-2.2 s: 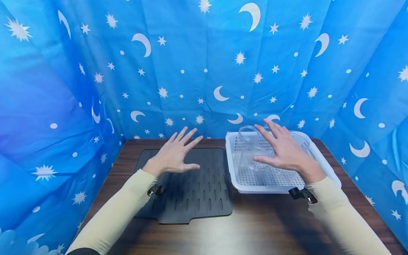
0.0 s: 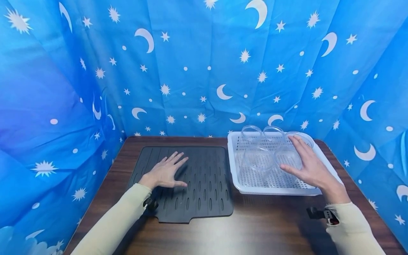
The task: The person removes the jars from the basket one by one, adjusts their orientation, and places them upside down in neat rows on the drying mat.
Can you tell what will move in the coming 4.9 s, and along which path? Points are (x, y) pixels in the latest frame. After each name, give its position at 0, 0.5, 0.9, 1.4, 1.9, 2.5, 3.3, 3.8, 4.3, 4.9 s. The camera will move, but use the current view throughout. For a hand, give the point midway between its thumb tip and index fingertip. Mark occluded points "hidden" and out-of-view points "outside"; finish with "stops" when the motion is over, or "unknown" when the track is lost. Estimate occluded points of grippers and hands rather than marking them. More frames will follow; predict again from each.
clear plastic jar: (286, 163) (286, 163) (286, 163) (286, 163) (286, 163) (286, 163) (286, 163) (287, 164) (290, 162) (295, 159)
right hand: (287, 151) (288, 152) (293, 153) (293, 157) (295, 160) (293, 164) (293, 165) (295, 164) (297, 161) (302, 154)

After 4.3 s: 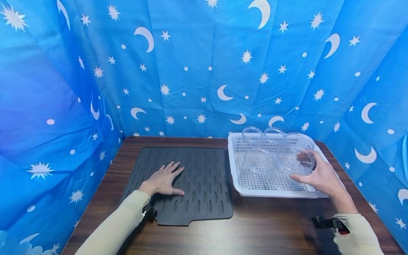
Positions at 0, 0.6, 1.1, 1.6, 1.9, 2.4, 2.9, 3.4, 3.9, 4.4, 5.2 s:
clear plastic jar: (292, 165) (297, 162) (299, 160) (299, 156) (296, 151) (289, 140) (280, 134) (273, 131) (267, 130) (261, 130) (252, 133)
right hand: (299, 164) (304, 156) (304, 153) (305, 148) (302, 143) (292, 133) (279, 129) (269, 126) (262, 127) (255, 128) (245, 131)

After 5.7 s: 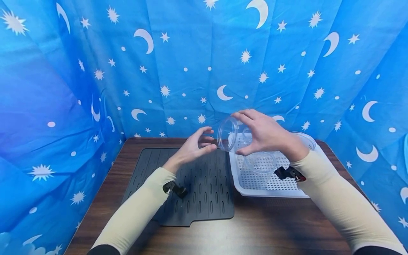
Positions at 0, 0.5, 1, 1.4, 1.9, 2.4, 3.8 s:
clear plastic jar: (244, 135) (234, 138) (231, 140) (231, 139) (231, 138) (232, 136) (231, 134)
left hand: (217, 136) (219, 135) (221, 135) (221, 135) (218, 133) (214, 131) (210, 128)
right hand: (236, 134) (225, 141) (223, 143) (223, 143) (228, 134) (244, 119) (254, 124)

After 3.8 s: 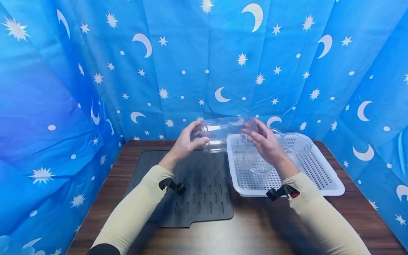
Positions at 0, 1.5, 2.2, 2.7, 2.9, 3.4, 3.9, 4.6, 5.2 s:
clear plastic jar: (228, 135) (231, 131) (222, 128) (219, 129) (217, 130) (214, 134) (212, 136) (211, 140) (211, 141)
left hand: (208, 129) (203, 134) (195, 159) (194, 172) (193, 176) (191, 179) unknown
right hand: (251, 125) (251, 124) (245, 117) (237, 116) (232, 116) (222, 122) (217, 125) (214, 129) (211, 131)

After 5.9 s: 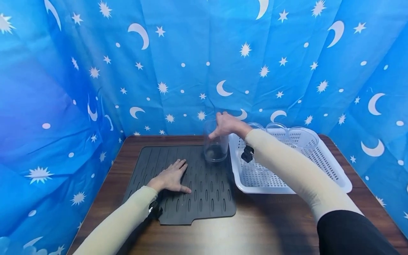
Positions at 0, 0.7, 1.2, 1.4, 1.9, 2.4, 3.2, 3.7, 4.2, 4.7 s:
right hand: (215, 126) (214, 129) (213, 130) (213, 130) (212, 131) (222, 117) (258, 122) (271, 140) (277, 146) (273, 156)

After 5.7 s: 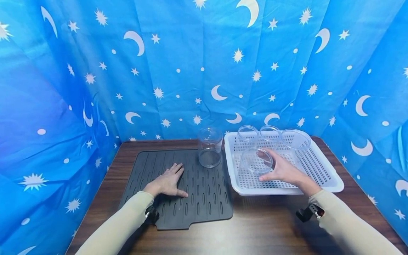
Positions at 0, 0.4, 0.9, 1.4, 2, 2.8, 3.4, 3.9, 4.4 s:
clear plastic jar: (256, 165) (256, 164) (259, 162) (261, 155) (256, 148) (239, 143) (234, 141) stops
right hand: (261, 164) (260, 164) (263, 162) (264, 153) (250, 143) (230, 139) (224, 141) (222, 142) (232, 106)

